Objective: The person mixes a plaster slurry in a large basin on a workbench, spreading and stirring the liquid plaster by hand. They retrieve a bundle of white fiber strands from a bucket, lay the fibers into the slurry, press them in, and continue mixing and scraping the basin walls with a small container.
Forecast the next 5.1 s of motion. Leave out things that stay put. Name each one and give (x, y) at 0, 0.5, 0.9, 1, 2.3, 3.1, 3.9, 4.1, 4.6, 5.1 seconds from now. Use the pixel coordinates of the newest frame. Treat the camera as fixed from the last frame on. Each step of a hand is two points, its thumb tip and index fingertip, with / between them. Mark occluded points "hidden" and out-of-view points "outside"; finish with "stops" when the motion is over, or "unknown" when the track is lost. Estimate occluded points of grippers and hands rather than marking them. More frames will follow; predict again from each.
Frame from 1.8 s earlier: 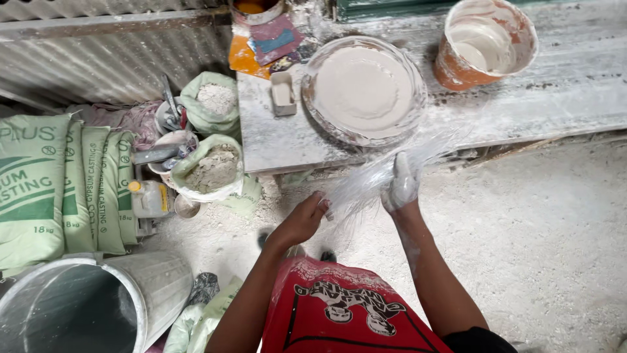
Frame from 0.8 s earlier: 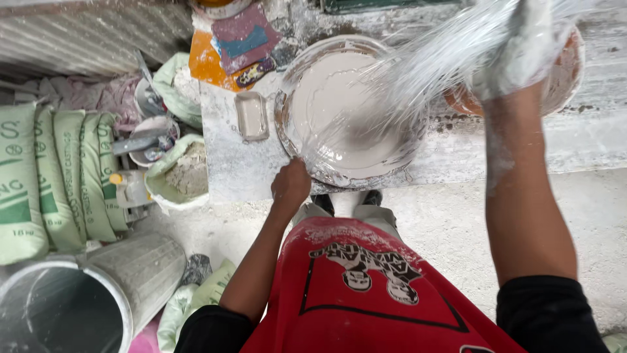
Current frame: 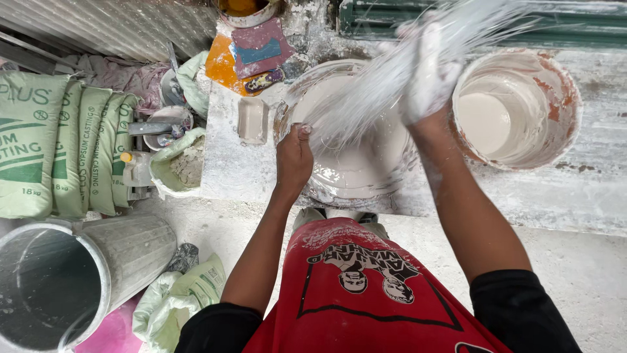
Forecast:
bundle of white fiber strands: (402, 74) (492, 36) (450, 63) (426, 75) (479, 57) (487, 71) (462, 90) (471, 92) (487, 84) (435, 108)
left hand: (304, 129)/(309, 132) (299, 126)/(296, 133) (305, 118)/(292, 118) (314, 108)/(304, 96) (365, 108)/(368, 111) (385, 120)/(389, 123) (384, 143)/(389, 148) (369, 148)/(368, 154) (357, 151)/(349, 156) (372, 156)/(376, 162)
right hand: (433, 43)/(419, 26) (512, 20)/outside (455, 71)/(461, 36) (431, 79)/(434, 54) (508, 45)/(492, 26) (507, 59)/(488, 37) (506, 73)/(468, 54) (576, 27)/(521, 39) (570, 44)/(529, 28) (480, 67)/(451, 53)

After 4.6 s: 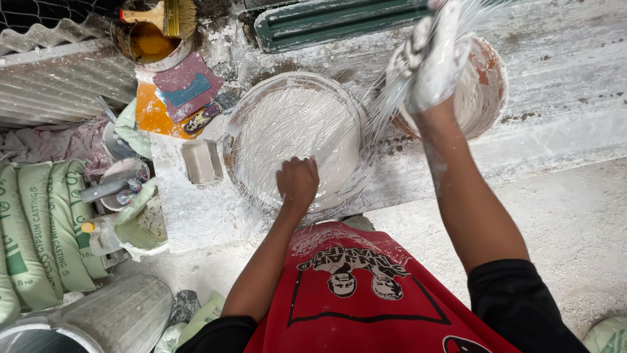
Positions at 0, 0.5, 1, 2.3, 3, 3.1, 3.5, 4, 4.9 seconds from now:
bundle of white fiber strands: (407, 74) (368, 107) (427, 71) (383, 93) (304, 139) (300, 134) (298, 142) stops
left hand: (312, 160)/(308, 167) (326, 165)/(332, 169) (320, 189)/(314, 196) (293, 180)/(278, 160) (302, 155)/(301, 159) (297, 142)/(295, 149) (230, 137)/(217, 125) (196, 168)/(175, 163) (265, 145)/(258, 127)
right hand: (466, 21)/(428, 13) (396, 59)/(367, 51) outside/(470, 15) (389, 84)/(365, 84) outside/(415, 26) (406, 8)/(390, 35) (281, 123)/(292, 126) (312, 103)/(303, 88) (317, 91)/(313, 88)

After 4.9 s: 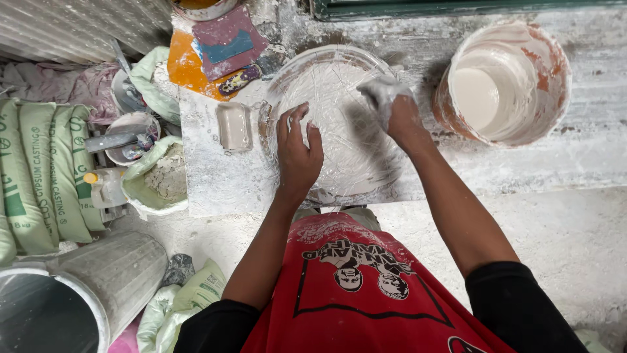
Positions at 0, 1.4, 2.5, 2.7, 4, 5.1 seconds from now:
small rectangular plastic container: (234, 126) (249, 80) (461, 89) (453, 87) (437, 102) (337, 174)
left hand: (311, 127)/(306, 107) (234, 101)/(228, 84) (452, 108)/(462, 80) (443, 112)/(451, 85) (429, 122)/(419, 101) (328, 185)/(322, 169)
right hand: (370, 78)/(367, 74) (452, 158)/(453, 153) (509, 161)/(504, 160) (498, 158)/(492, 157) (445, 167)/(438, 168) (392, 174)/(390, 176)

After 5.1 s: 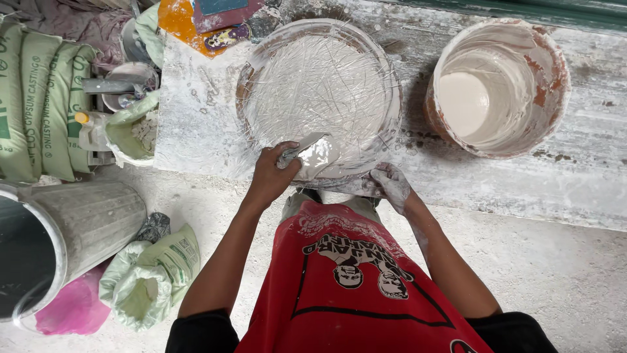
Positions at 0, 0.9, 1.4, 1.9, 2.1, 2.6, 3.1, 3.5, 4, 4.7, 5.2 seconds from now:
small rectangular plastic container: (313, 156) (251, 133) (248, 93) (284, 50) (310, 44) (354, 76) (307, 110) (311, 64) (327, 88) (345, 81) (257, 61)
left hand: (298, 163)/(297, 146) (236, 141)/(232, 127) (232, 100)/(225, 87) (271, 52)/(261, 34) (301, 45)/(293, 24) (345, 89)/(337, 65) (300, 132)/(296, 105) (308, 98)/(303, 72) (320, 118)/(317, 87) (349, 106)/(340, 79) (241, 81)/(238, 71)
right hand: (370, 168)/(368, 170) (367, 169)/(374, 171) (370, 171)/(375, 173) (370, 171)/(375, 171) (370, 169)/(374, 169) (369, 167)/(372, 166) (371, 168)/(374, 169) (372, 165)/(374, 165) (395, 153)/(400, 148) (398, 147)/(403, 144) (329, 154)/(336, 122)

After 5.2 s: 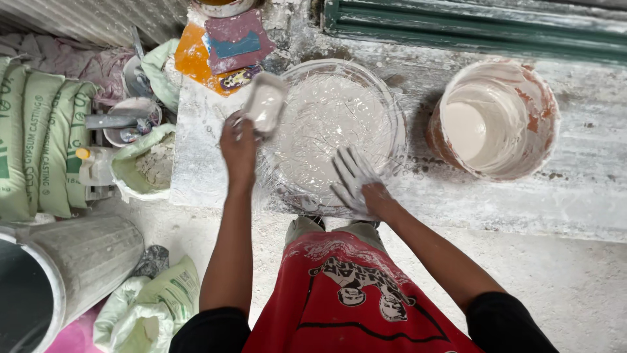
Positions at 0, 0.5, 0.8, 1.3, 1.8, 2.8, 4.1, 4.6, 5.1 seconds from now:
small rectangular plastic container: (265, 103) (205, 127) stops
left hand: (247, 120)/(244, 111) (204, 145)/(197, 144) (247, 169)/(247, 161) (252, 166)/(251, 159) (253, 171)/(251, 164) (263, 181)/(261, 181) stops
right hand: (331, 184)/(337, 153) (313, 161)/(319, 128) (311, 143)/(320, 111) (297, 156)/(297, 126) (287, 153)/(289, 122) (317, 148)/(343, 126) (277, 148)/(285, 116) (297, 120)/(311, 92) (332, 115)/(348, 93)

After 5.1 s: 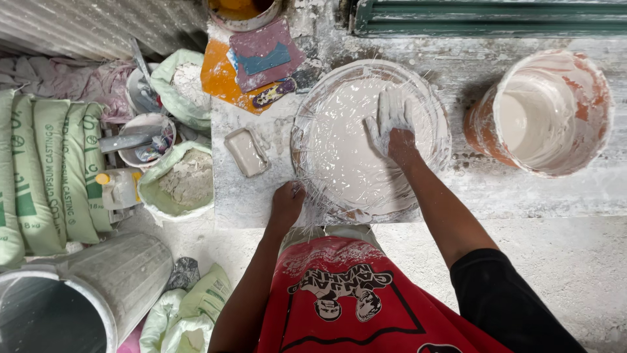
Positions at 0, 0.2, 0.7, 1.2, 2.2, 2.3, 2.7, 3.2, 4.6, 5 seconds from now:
left hand: (303, 189)/(299, 191) (303, 188)/(300, 187) (301, 191)/(299, 189) (301, 190)/(300, 187) (302, 190)/(301, 190) (301, 188)/(300, 188) (297, 186)/(294, 187) (296, 185)/(295, 184) (293, 179)/(288, 173) (294, 181)/(289, 175)
right hand: (369, 119)/(384, 94) (383, 124)/(394, 104) (389, 148)/(400, 136) (379, 156)/(400, 143) (390, 163)/(406, 143) (394, 163)/(406, 133) (374, 195)/(362, 168) (362, 194)/(350, 178) (326, 147)/(322, 116) (340, 123)/(340, 89)

